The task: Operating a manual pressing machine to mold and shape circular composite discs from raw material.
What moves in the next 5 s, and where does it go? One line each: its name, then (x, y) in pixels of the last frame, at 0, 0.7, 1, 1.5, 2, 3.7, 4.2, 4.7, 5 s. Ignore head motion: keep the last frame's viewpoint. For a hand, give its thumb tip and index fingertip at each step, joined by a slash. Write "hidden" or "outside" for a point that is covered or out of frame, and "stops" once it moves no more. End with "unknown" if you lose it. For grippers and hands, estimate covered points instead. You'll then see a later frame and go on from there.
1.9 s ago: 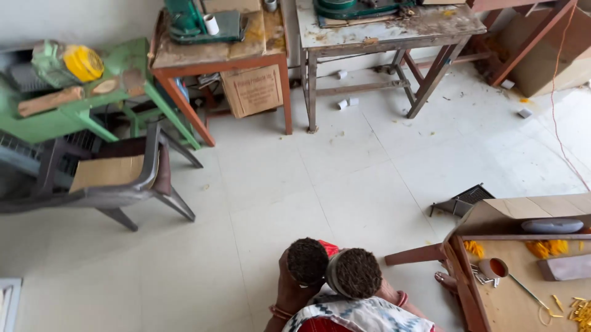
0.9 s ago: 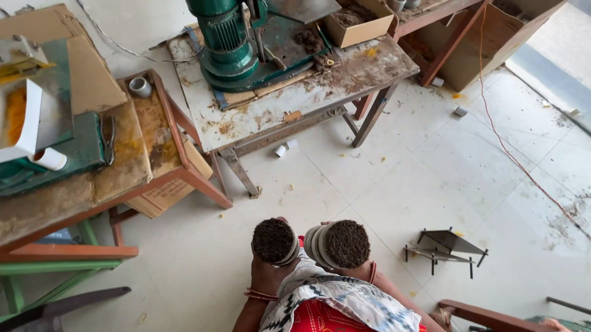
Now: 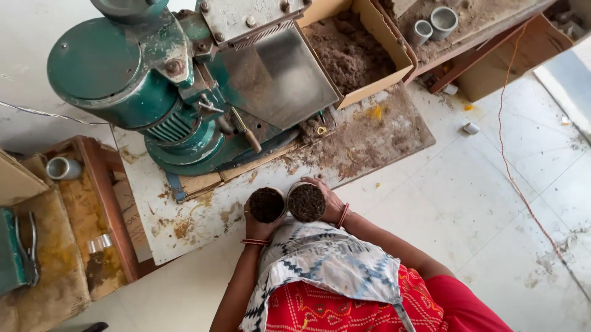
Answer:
stack of grey rings filled with dark fibre: (267, 206) (269, 180) (277, 181) stops
single grey ring filled with dark fibre: (307, 202) (304, 170) (311, 169) (311, 169) (311, 169) hidden hidden (306, 179) (323, 178)
left hand: (286, 217)/(260, 195) (276, 206)/(246, 187) (239, 228)/(214, 221) (234, 232)/(210, 226) (235, 230)/(213, 222) outside outside unknown
right hand: (302, 216)/(300, 190) (321, 179)/(310, 153) (328, 152)/(326, 147) (329, 148)/(326, 135) (327, 151)/(327, 143) unknown

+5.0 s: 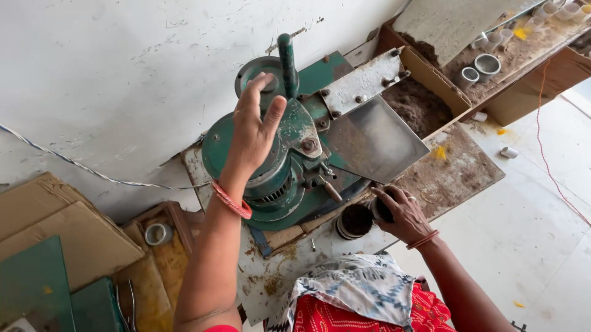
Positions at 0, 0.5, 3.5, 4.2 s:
single grey ring filled with dark fibre: (385, 208) (380, 154) (452, 182) (452, 182)
left hand: (276, 101)/(266, 77) (267, 83)/(228, 81) (101, 85)/(78, 76) (309, 151)/(299, 147)
right hand: (377, 227)/(374, 188) (380, 182)/(363, 138) (448, 191)/(467, 167) (434, 140)/(421, 135)

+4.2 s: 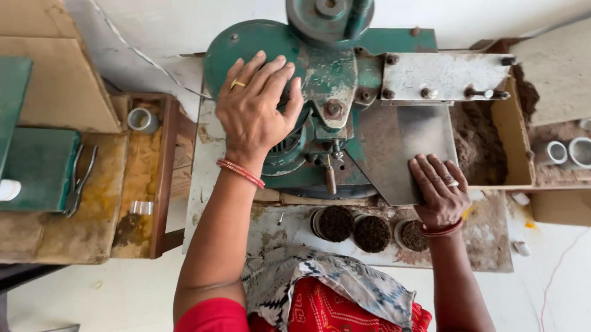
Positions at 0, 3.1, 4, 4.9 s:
single grey ring filled with dark fibre: (413, 234) (413, 234) (413, 234) (396, 217)
green motor machine with steel plate: (328, 115) (317, 93) (324, 118) (307, 130)
left hand: (292, 76)/(287, 66) outside (288, 48)/(289, 40) outside
right hand: (417, 172)/(411, 159) (385, 204)/(398, 187) (416, 205)/(423, 195) (384, 220)/(398, 205)

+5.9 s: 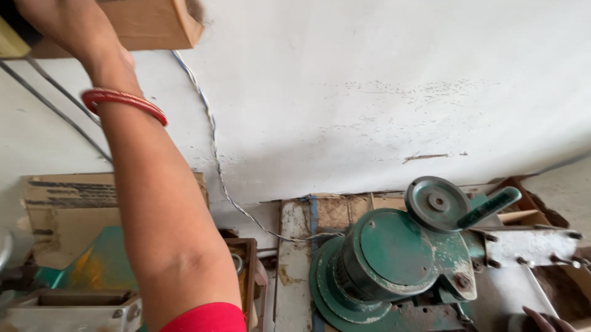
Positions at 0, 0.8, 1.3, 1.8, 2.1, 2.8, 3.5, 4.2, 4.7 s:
single grey ring filled with dark fibre: (525, 325) (554, 296) (504, 291) (482, 264) (468, 259) (466, 256) (492, 282) (492, 282) (456, 251)
left hand: outside (396, 205)/(353, 155) (386, 206)/(346, 169) (381, 193)/(366, 169) (388, 192)/(369, 169) (387, 192)/(368, 169) (384, 193)/(362, 170) (372, 190)/(348, 172) (369, 191)/(345, 171)
right hand: (501, 327)/(518, 306) (486, 302)/(525, 248) (470, 306)/(446, 251) (455, 283)/(445, 232) (448, 277)/(444, 230) (453, 272)/(444, 221) (530, 294)/(521, 278) (485, 279)/(482, 244) (439, 274)/(432, 221)

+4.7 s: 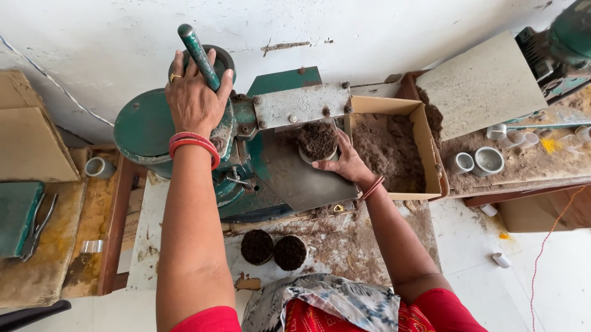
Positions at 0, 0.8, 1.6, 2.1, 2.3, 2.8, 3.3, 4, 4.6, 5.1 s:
single grey ring filled with dark fibre: (318, 142) (326, 141) (325, 138) (325, 138) (322, 136) (327, 162) (322, 144) (322, 137) (325, 154) (321, 142)
left hand: (229, 72)/(213, 52) (249, 78)/(230, 59) (250, 75)/(231, 55) (245, 73)/(227, 54) (243, 72)/(228, 51) (240, 68)/(223, 47) (240, 71)/(223, 51) stops
right hand: (315, 168)/(334, 126) (324, 154)/(352, 117) (354, 151)/(356, 159) (333, 162)/(355, 133) (319, 160)/(349, 124) (332, 192)/(343, 143) (317, 167)/(338, 127) (314, 144)/(331, 116) (330, 177)/(335, 141) (318, 157)/(330, 133)

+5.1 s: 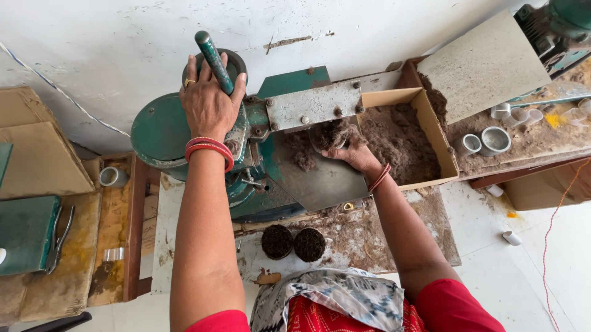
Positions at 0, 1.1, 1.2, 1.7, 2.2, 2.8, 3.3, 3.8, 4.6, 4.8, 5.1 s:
single grey ring filled with dark fibre: (329, 138) (336, 145) (335, 141) (332, 131) (330, 142) (328, 133) (334, 125) (335, 149) (328, 131) (329, 125) (337, 148)
right hand: (327, 154)/(336, 128) (334, 168)/(345, 132) (334, 159)/(343, 128) (339, 139)/(351, 121) (334, 157)/(343, 126) (329, 148)/(349, 124) (327, 132)/(343, 115) (346, 167)/(352, 130) (329, 141)/(339, 114) (326, 134)/(329, 111) (341, 164)/(346, 131)

